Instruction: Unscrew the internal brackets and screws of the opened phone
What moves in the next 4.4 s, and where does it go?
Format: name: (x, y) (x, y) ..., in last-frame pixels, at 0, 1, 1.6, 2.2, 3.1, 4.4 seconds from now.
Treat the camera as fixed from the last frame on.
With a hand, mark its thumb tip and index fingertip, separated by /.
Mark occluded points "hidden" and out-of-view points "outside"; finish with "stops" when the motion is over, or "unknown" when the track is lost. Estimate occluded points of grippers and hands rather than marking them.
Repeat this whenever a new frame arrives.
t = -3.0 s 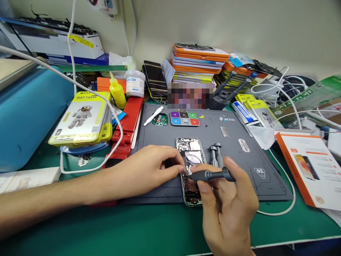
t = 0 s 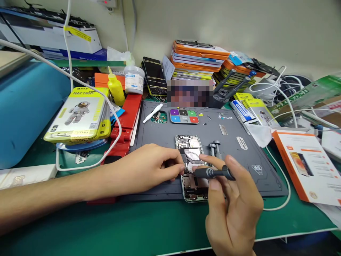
grey precision screwdriver: (213, 173) (226, 174) (223, 170) (221, 170) (233, 176) (263, 189)
left hand: (184, 167)/(179, 176) (184, 171)/(183, 177) (183, 170)/(184, 174) (183, 170)/(183, 175) (183, 175)/(183, 178) (192, 188)/(186, 191)
right hand: (203, 184)/(231, 159) (207, 177)/(247, 156) (208, 176)/(246, 154) (206, 176)/(241, 154) (215, 179)/(255, 155) (235, 189)/(308, 176)

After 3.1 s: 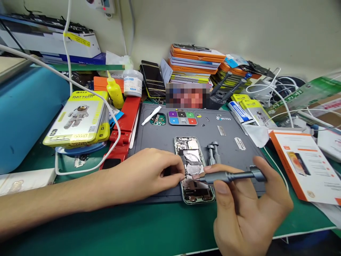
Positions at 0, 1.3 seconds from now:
grey precision screwdriver: (231, 176) (259, 189)
left hand: (182, 177)/(182, 180) (191, 190)/(185, 193)
right hand: (213, 180)/(251, 155) (232, 190)/(301, 175)

